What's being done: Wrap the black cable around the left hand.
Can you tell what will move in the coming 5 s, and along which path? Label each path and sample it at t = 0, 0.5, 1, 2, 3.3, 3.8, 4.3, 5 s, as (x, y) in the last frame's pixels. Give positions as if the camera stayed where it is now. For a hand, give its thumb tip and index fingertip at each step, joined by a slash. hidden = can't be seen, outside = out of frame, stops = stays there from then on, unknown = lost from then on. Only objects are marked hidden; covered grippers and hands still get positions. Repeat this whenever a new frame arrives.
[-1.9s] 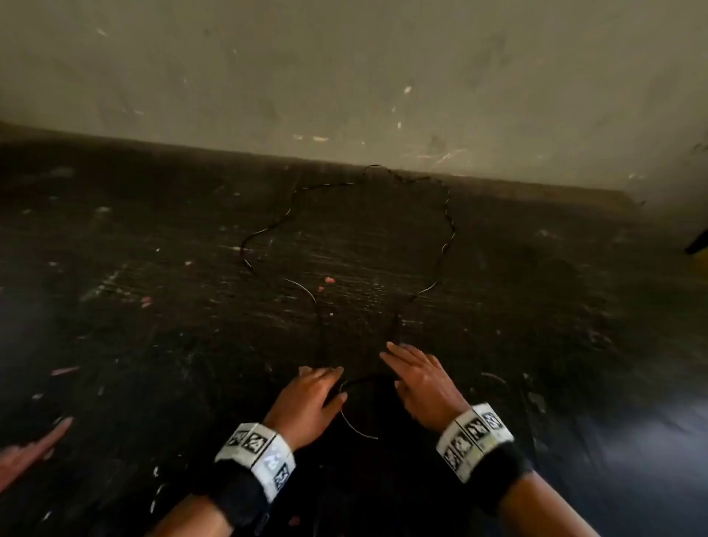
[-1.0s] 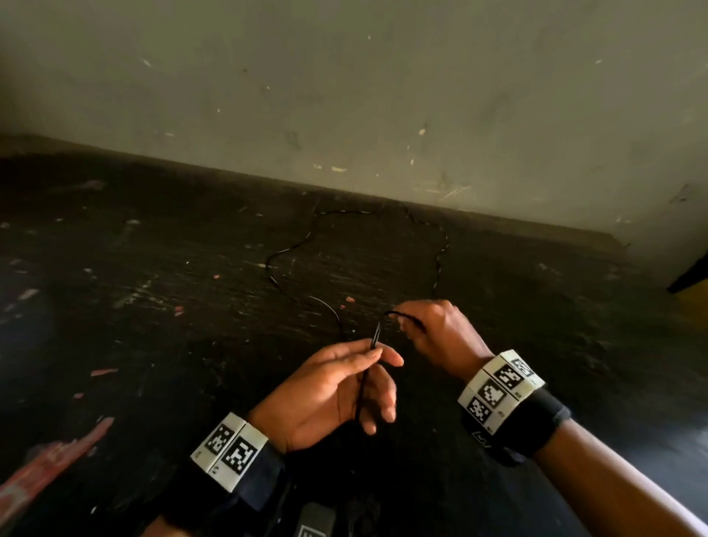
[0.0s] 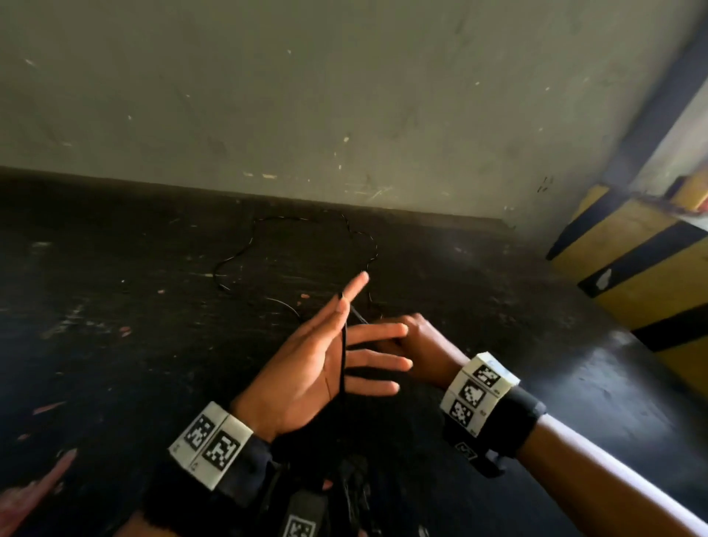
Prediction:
black cable: (367, 255) (366, 251) (365, 311) (353, 279) (348, 296) (340, 277) (364, 349) (357, 233)
left hand: (348, 300)/(367, 272) (353, 273)/(355, 249) (398, 326)/(404, 300) (401, 234)/(403, 206) (419, 256)/(445, 229) (391, 232)/(381, 204) (433, 317)/(442, 293) (419, 188)/(423, 167)
right hand: (372, 340)/(374, 348) (394, 384)/(388, 380) (471, 299)/(480, 286) (406, 314)/(397, 326) (410, 272)/(413, 296) (413, 350)/(408, 355) (481, 266)/(492, 266) (399, 296)/(395, 306)

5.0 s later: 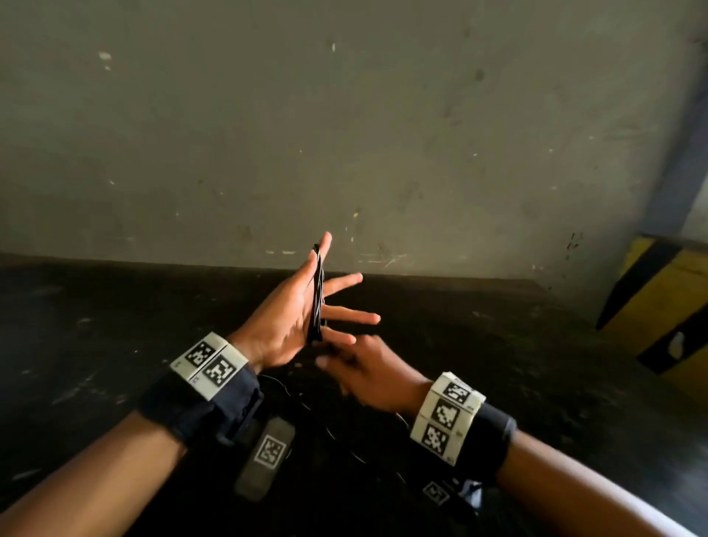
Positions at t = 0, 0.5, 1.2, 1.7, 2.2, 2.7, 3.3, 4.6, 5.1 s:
black cable: (317, 297) (322, 343) (307, 368) (300, 290) (302, 347) (280, 392) (271, 294) (299, 262) (287, 292)
left hand: (319, 248)/(336, 229) (337, 312)/(345, 282) (314, 324)/(349, 302) (300, 241)/(315, 220) (317, 312)/(326, 291) (293, 350)/(326, 323) (264, 246)/(275, 223) (293, 210)/(322, 190) (286, 246)/(301, 224)
right hand: (324, 358)/(321, 369) (334, 371)/(335, 378) (349, 298)/(370, 313) (286, 366)/(286, 368) (328, 370)/(331, 370) (332, 281)/(349, 283) (268, 380)/(267, 375) (314, 306)/(306, 324) (277, 375)/(292, 394)

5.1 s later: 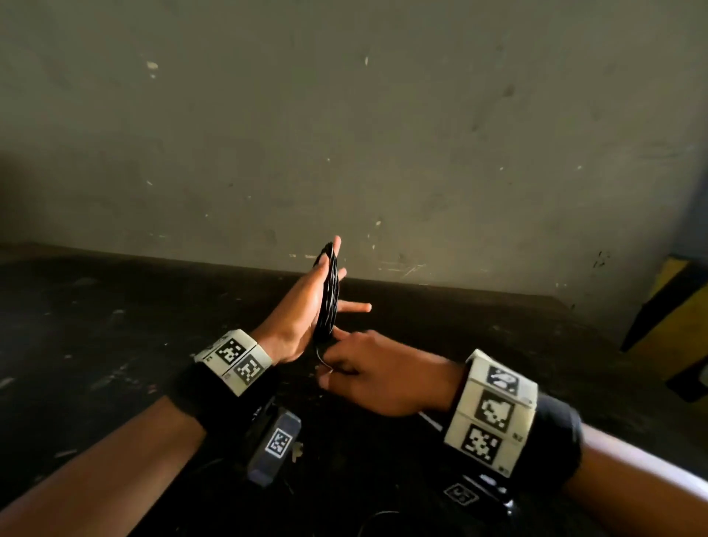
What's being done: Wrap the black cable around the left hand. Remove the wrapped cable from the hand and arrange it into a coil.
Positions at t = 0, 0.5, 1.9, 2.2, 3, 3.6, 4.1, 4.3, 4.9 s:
black cable: (329, 297) (325, 372) (328, 361) (308, 317) (320, 340) (291, 455) (199, 527) (168, 515) (143, 474)
left hand: (329, 253)/(341, 233) (341, 333)/(374, 328) (350, 325)/(380, 336) (317, 280)/(349, 258) (319, 297)/(329, 290) (309, 418)/(320, 431) (210, 433)/(209, 468) (190, 418)/(174, 457) (194, 370)/(169, 436)
right hand: (319, 375)/(331, 393) (364, 274)/(379, 271) (366, 281)/(375, 284) (359, 282)/(356, 295) (313, 391)/(313, 380) (284, 476)/(280, 425) (197, 482)/(189, 473) (169, 467)/(165, 458) (161, 440)/(163, 427)

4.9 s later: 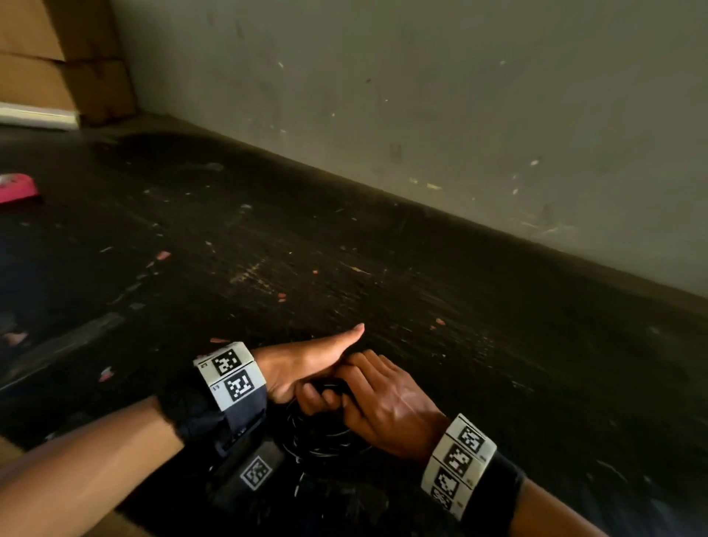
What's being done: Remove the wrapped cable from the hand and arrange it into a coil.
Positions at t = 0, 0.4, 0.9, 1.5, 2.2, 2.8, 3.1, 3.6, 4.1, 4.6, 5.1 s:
black cable: (324, 424) (332, 430) (325, 403) (288, 420) (269, 470) (410, 497) (495, 510) (570, 518) (561, 484) (559, 476) (586, 489)
black cable tie: hidden hidden hidden hidden hidden (440, 435) (528, 424) (653, 440) (602, 467) (582, 430) (588, 404)
left hand: (373, 325)/(349, 393) (392, 350)/(364, 404) (369, 343)/(350, 373) (304, 358)/(289, 382) (284, 412)/(274, 418) (430, 440)/(420, 459) (500, 435)/(501, 448) (569, 429)/(574, 448) (564, 400)/(547, 378) (573, 394)/(558, 405) (581, 396)/(578, 424)
right hand: (340, 394)/(337, 376) (351, 399)/(348, 382) (342, 376)/(336, 361) (304, 377)/(294, 379) (318, 445)/(316, 451) (441, 434)/(438, 441) (533, 430)/(527, 415) (618, 452)/(627, 440) (589, 482)/(588, 469) (593, 458)/(565, 439) (597, 440)/(588, 424)

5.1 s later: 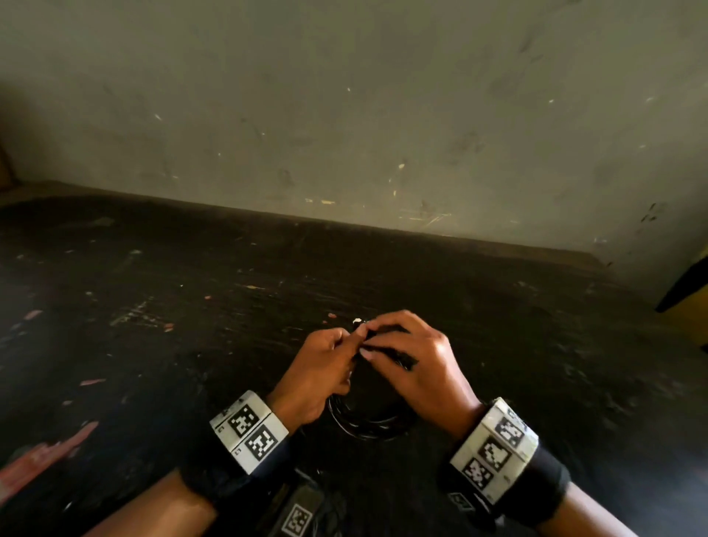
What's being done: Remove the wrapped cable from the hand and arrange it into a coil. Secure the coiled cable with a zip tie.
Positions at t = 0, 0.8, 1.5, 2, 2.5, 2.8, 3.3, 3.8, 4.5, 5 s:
black cable: (368, 395) (371, 402) (287, 377) (132, 444) (91, 495) (93, 505) (100, 527) (168, 504) (312, 468) (329, 451)
black cable tie: (363, 328) (381, 338) (334, 363) (176, 448) (132, 524) outside outside outside (292, 532) (376, 509)
black cable tie: hidden hidden hidden hidden hidden hidden (181, 467) (190, 426) (321, 407) (345, 387)
left hand: (364, 324)/(363, 347) (372, 325)/(377, 355) (266, 364)/(267, 371) (95, 402)/(105, 423) (77, 441)/(87, 434) (109, 448)/(98, 457) (130, 459)/(129, 474) (207, 425)/(216, 443) (321, 407)/(330, 420) (326, 386)/(326, 401)
right hand: (367, 353)/(359, 342) (375, 345)/(375, 326) (333, 358)/(330, 358) (187, 438)/(191, 444) (184, 487)/(192, 485) (185, 488)/(195, 486) (187, 484)/(189, 469) (195, 450)/(188, 426) (320, 413)/(327, 418) (358, 398)/(344, 379)

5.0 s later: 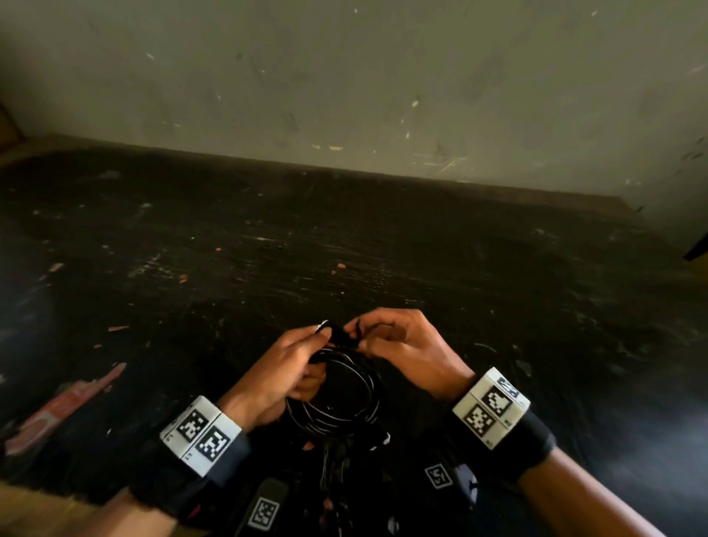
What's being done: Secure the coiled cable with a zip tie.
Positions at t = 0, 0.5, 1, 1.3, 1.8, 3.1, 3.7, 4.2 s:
black cable: (334, 391) (325, 369) (295, 344) (281, 332) (261, 356) (268, 355) (256, 373) (308, 370)
black cable tie: (378, 441) (365, 406) (329, 382) (300, 379) (266, 406) (261, 412) (227, 427) (277, 371)
black cable tie: (350, 333) (390, 286) (321, 323) (306, 315) (275, 324) (276, 303) (277, 321) (346, 367)
left hand: (331, 332)/(331, 345) (317, 313)/(314, 323) (300, 284)/(305, 298) (262, 289)/(270, 306) (265, 310)/(261, 322) (270, 308)/(271, 324) (267, 320)/(271, 337) (274, 373)/(285, 366)
right hand: (362, 343)/(348, 325) (371, 305)/(373, 290) (309, 331)/(306, 329) (301, 320)/(291, 316) (273, 341)/(264, 334) (278, 310)/(278, 311) (279, 324)/(277, 320) (352, 366)/(347, 361)

